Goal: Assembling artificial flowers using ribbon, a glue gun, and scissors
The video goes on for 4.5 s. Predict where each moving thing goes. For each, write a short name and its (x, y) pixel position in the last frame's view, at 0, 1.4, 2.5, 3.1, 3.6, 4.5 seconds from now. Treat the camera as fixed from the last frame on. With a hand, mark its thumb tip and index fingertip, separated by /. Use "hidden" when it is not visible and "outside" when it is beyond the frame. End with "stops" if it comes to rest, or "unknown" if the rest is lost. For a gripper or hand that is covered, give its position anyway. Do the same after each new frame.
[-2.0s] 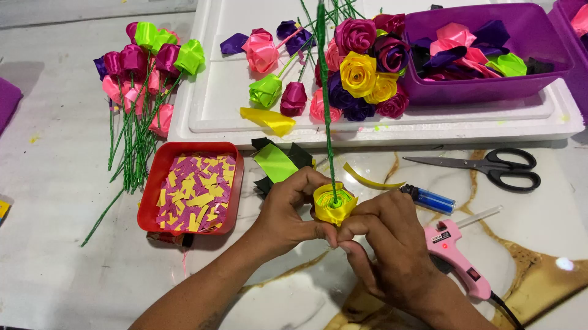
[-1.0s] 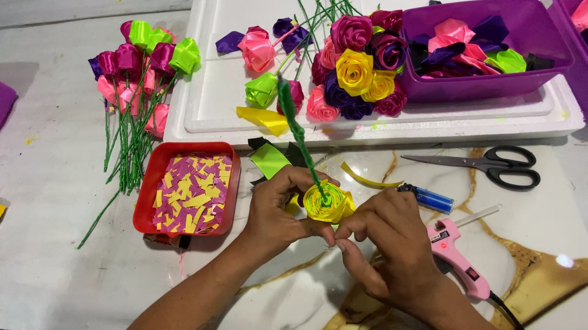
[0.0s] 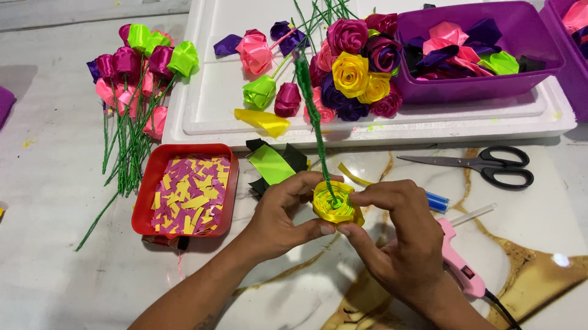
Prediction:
yellow ribbon rose with long green stem: (335, 203) (250, 145) (328, 207) (207, 150) (251, 170) (266, 163)
pink hot glue gun: (452, 251) (452, 251) (444, 229) (448, 235) stops
lime green ribbon piece: (272, 164) (272, 164) (272, 164) (270, 163) (283, 175) (305, 194)
stack of black ribbon pieces: (287, 163) (287, 163) (287, 163) (264, 183) (289, 159) (283, 203)
left hand: (336, 227)/(334, 184) (254, 161)/(243, 136) (332, 223)/(335, 183) (204, 162)/(190, 130) (251, 188)/(242, 145) (267, 174)/(262, 141)
right hand: (341, 224)/(356, 199) (361, 198)/(362, 185) (455, 264)/(465, 213) (300, 207)/(290, 180) (273, 210)/(275, 196) (289, 222)/(300, 176)

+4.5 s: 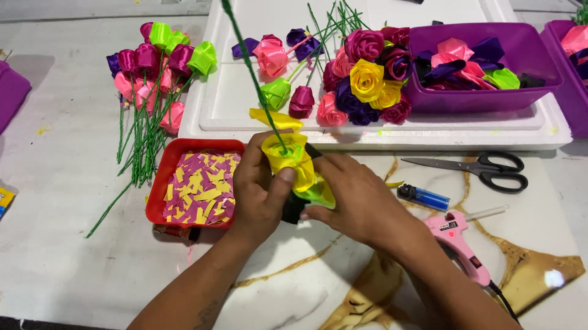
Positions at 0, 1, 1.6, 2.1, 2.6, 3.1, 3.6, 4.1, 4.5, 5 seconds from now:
yellow ribbon rose with long green stem: (288, 158) (344, 176) (339, 178) (336, 179) (330, 182) (329, 185) (327, 185) (329, 189) (352, 200) (359, 216)
red tub of ribbon scraps: (196, 183) (196, 183) (190, 183) (83, 178) (178, 190) (173, 215) (166, 216) (172, 223) stops
lime green ribbon piece: (318, 192) (301, 197) stops
stack of black ribbon pieces: (296, 200) (282, 189) stops
left hand: (290, 167)/(284, 137) (235, 156)/(227, 107) (232, 212)/(220, 214) (154, 213)/(121, 227) (223, 227)/(213, 228) (222, 244)/(204, 260) (208, 228)/(192, 225) (215, 130)/(226, 124) (227, 145)/(230, 118) (225, 140)/(228, 110)
right hand: (302, 218)/(314, 175) (332, 191)/(345, 159) (333, 191)/(346, 160) (332, 193)/(345, 161) (327, 196)/(341, 165) (326, 200)/(343, 181) (324, 201)/(339, 177) (328, 204)/(331, 176) (365, 226)/(343, 191) (300, 243)/(280, 210)

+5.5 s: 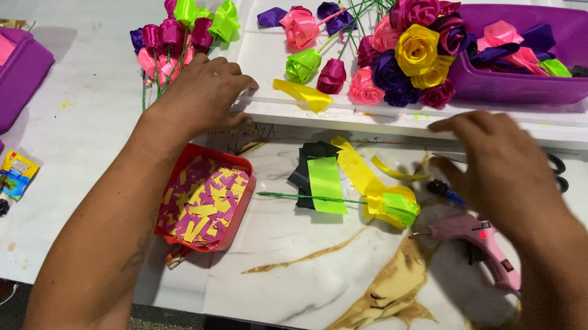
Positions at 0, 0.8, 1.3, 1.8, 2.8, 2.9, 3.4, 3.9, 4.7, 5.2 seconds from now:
yellow ribbon rose with long green stem: (391, 205) (391, 205) (391, 205) (391, 205) (370, 186) (368, 173) (404, 152) stops
lime green ribbon piece: (326, 185) (326, 185) (326, 185) (326, 185) (332, 170) (332, 152) (376, 183) (393, 177) (391, 179) (371, 196)
black-handled scissors: (553, 169) (553, 169) (553, 169) (553, 169) (553, 169) (553, 169) (553, 169) (553, 169) (575, 168) (452, 167)
left hand: (246, 119)/(253, 88) (242, 113)/(251, 87) (243, 116)/(253, 89) (252, 131)/(258, 100) (321, 161)/(315, 149) (316, 142)/(313, 131) (363, 160)/(350, 163) (380, 159)/(392, 159) (374, 165)/(376, 158) (378, 176)/(377, 172)
right hand: (433, 166)/(433, 130) (483, 132)/(483, 110) (480, 131)/(480, 109) (472, 148)/(466, 128) (367, 204)/(354, 179) (362, 195)/(350, 161) (449, 231)/(447, 201) (522, 195)/(512, 172) (536, 197)/(538, 157) (404, 206)/(415, 163)

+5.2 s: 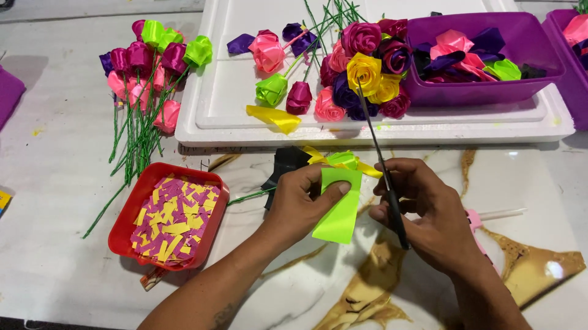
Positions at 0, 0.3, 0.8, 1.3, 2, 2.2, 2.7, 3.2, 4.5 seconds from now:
lime green ribbon piece: (338, 205) (346, 221) (355, 210) (358, 197) (306, 146) (313, 154) stops
black-handled scissors: (387, 179) (397, 180) (409, 171) (414, 167) (369, 189) (371, 190) (373, 190) stops
left hand: (345, 184)/(346, 181) (363, 211)/(341, 216) (357, 202)/(365, 192) (361, 203)/(367, 188) (307, 152)/(306, 130) (315, 160)/(316, 137) (321, 165)/(319, 142) (320, 164)/(317, 141) (319, 162)/(317, 137)
right hand: (371, 212)/(380, 170) (372, 212)/(388, 184) (380, 200)/(398, 180) (382, 195)/(400, 177) (372, 232)/(369, 191) (373, 231)/(370, 191) (377, 229)/(373, 189) (378, 228)/(375, 188) (394, 219)/(380, 184)

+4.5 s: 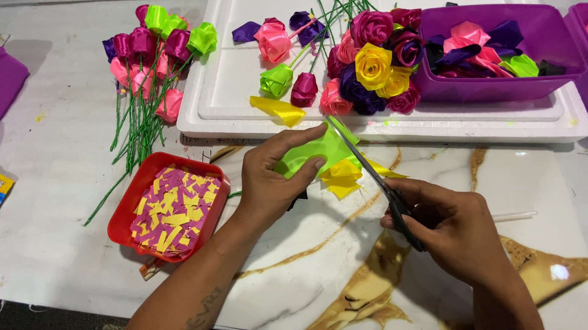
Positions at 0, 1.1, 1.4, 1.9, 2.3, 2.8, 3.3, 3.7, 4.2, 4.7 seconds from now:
lime green ribbon piece: (319, 151) (318, 153) (325, 154) (375, 174) (364, 186) (362, 213) (333, 176) (312, 152) (316, 155) (317, 157)
black-handled scissors: (382, 185) (385, 186) (394, 177) (410, 169) (399, 182) (410, 179) (393, 176) (389, 183) (383, 189) (383, 188)
left hand: (323, 156)/(321, 130) (323, 158)/(322, 132) (312, 153)/(324, 127) (358, 210)/(364, 149) (363, 207)/(339, 134) (356, 220)/(369, 190) (328, 169)/(331, 166) (310, 145)/(301, 162) (313, 149)/(304, 162) (316, 151)/(303, 169)
right hand: (398, 217)/(384, 181) (398, 218)/(386, 184) (402, 205)/(396, 174) (379, 210)/(397, 176) (376, 223)/(395, 192) (387, 216)/(406, 182) (391, 211)/(392, 176) (382, 222)/(389, 187) stops

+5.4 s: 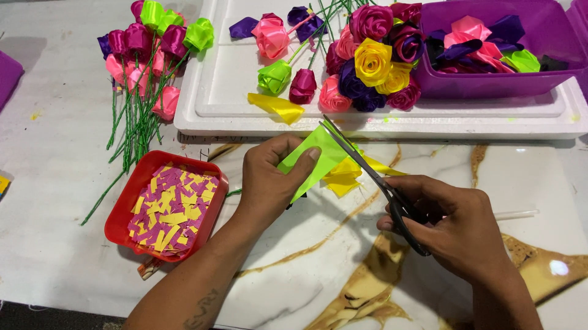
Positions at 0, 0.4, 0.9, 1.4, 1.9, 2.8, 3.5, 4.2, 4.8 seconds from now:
lime green ribbon piece: (316, 154) (315, 155) (315, 154) (315, 155) (316, 155) (325, 155) (325, 146) (306, 129) (317, 134)
black-handled scissors: (383, 185) (383, 185) (385, 184) (386, 184) (388, 185) (496, 178) (504, 188) (357, 217) (357, 212)
left hand: (315, 149)/(302, 167) (314, 149)/(301, 167) (315, 149)/(301, 166) (314, 149)/(301, 166) (314, 150)/(301, 167) (313, 153)/(305, 142) (322, 156)/(324, 127) (308, 145)/(295, 113) (316, 151)/(305, 117)
right hand: (384, 221)/(386, 186) (391, 215)/(386, 183) (398, 215)/(386, 183) (402, 215)/(389, 183) (403, 214)/(389, 183) (508, 200)/(519, 200) (502, 217)/(494, 176) (351, 254)/(349, 220) (356, 242)/(350, 213)

